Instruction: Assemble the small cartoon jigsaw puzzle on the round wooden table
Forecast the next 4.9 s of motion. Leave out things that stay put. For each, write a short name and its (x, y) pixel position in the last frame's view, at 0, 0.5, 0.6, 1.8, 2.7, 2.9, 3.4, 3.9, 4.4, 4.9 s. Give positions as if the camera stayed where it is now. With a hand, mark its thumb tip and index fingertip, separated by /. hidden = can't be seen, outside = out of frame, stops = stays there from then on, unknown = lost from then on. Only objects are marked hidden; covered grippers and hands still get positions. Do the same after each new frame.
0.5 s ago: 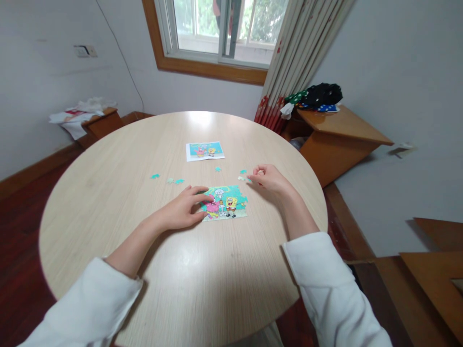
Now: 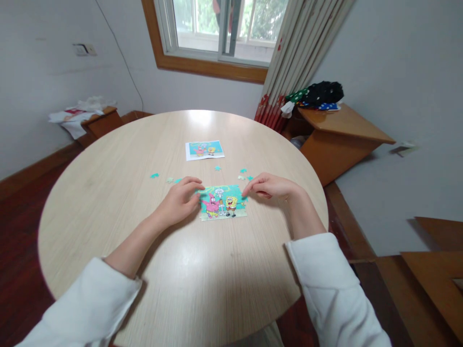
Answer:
small turquoise puzzle piece: (178, 180) (178, 180) (178, 180) (178, 180) (179, 183) (179, 182) (184, 181) (193, 192) (195, 199) (197, 204)
left hand: (199, 195)/(205, 192) (189, 189)/(196, 190) (188, 188)/(194, 189) unknown
right hand: (252, 193)/(244, 198) (250, 196)/(244, 200) (250, 188)/(243, 193) (255, 169)/(248, 173) (251, 171)/(244, 175) stops

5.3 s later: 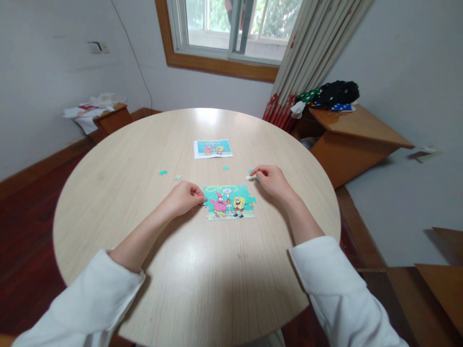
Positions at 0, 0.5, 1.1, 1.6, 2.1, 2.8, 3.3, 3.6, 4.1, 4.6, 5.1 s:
left hand: (207, 200)/(203, 203) (205, 199)/(203, 202) (205, 199)/(203, 202) (203, 198)/(199, 201) (199, 200)/(206, 203) (193, 211)/(208, 207) (200, 198)/(204, 200) (207, 203)/(203, 201) stops
right hand: (257, 174)/(249, 178) (257, 174)/(249, 178) (257, 174)/(249, 178) (257, 175)/(249, 178) (257, 174)/(249, 178) (256, 175)/(249, 179) (256, 175)/(248, 179) (255, 176)/(247, 179) (234, 191)/(225, 193) (228, 194)/(222, 197) (218, 204)/(214, 189)

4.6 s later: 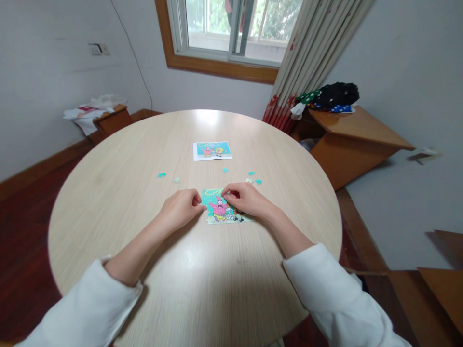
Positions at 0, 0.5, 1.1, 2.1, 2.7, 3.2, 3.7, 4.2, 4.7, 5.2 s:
partly assembled cartoon jigsaw puzzle: (228, 205) (229, 206) (229, 205) (229, 200) (228, 199) (228, 200) (228, 201) (228, 201) (219, 200) (219, 200)
small turquoise puzzle piece: hidden hidden hidden (252, 195) (251, 195) (250, 194) (249, 194) (249, 194) (244, 195) (242, 196)
small turquoise puzzle piece: (205, 203) (206, 203) (207, 202) (206, 198) (206, 198) (205, 198) (205, 198) (205, 198) (197, 197) (196, 197)
left hand: (205, 207)/(200, 206) (205, 207)/(201, 208) (206, 207)/(203, 206) (202, 204)/(205, 209) (202, 207)/(206, 214) (203, 207)/(206, 215) (203, 208)/(206, 215) (201, 207)/(205, 213) (233, 223)/(235, 201) (241, 219)/(239, 200)
right hand: (227, 198)/(221, 200) (217, 207)/(213, 192) (219, 203)/(215, 191) (255, 197)/(252, 196) (255, 196)/(253, 195) (252, 195)/(251, 193) (252, 195)/(248, 195) (246, 196)/(249, 194) (240, 198)/(243, 193) (240, 199)/(243, 197)

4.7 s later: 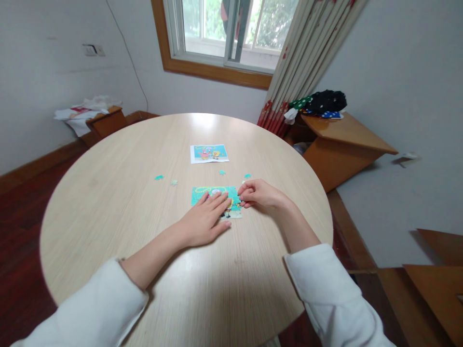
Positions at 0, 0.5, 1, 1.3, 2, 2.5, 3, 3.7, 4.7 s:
small turquoise puzzle piece: (240, 198) (239, 198) (238, 199) (239, 197) (222, 191) (194, 194) (189, 207) (190, 209) (193, 208)
left hand: (230, 225)/(232, 203) (238, 221)/(236, 202) (236, 220)/(237, 201) (236, 220)/(235, 202) (221, 196)/(223, 191) (197, 192)/(193, 194) (192, 204)/(186, 205) (192, 207)/(190, 209) (191, 207)/(189, 208)
right hand: (237, 200)/(240, 195) (237, 201)/(240, 199) (242, 201)/(239, 200) (245, 197)/(240, 199) (222, 193)/(223, 186) (218, 193)/(220, 191) (219, 194)/(220, 194) (217, 198)/(219, 199) (217, 198)/(219, 201)

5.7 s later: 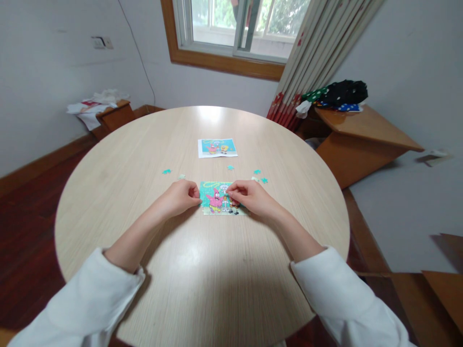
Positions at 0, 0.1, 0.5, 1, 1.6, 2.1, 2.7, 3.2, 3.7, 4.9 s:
left hand: (199, 200)/(196, 201) (200, 200)/(195, 201) (193, 182)/(189, 187) (199, 191)/(194, 194) (205, 201)/(193, 203) (204, 202)/(191, 204) (198, 195)/(190, 203) (198, 195)/(193, 206) (200, 195)/(196, 206) (169, 172)/(167, 172)

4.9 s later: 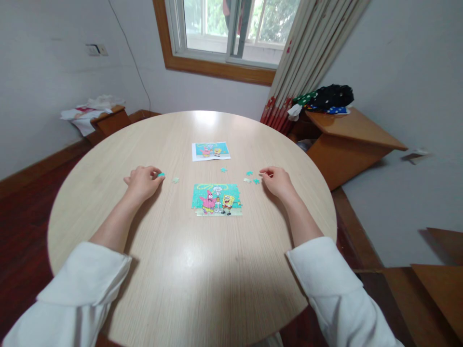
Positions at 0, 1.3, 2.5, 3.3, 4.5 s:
small turquoise puzzle piece: (161, 175) (167, 167) (181, 182) (186, 194) (187, 199)
left hand: (163, 176)/(161, 176) (168, 169)/(168, 168) (181, 184)/(183, 182) (186, 198)/(188, 196) (189, 203)/(190, 203)
right hand: (264, 174)/(259, 174) (255, 183)/(253, 181) stops

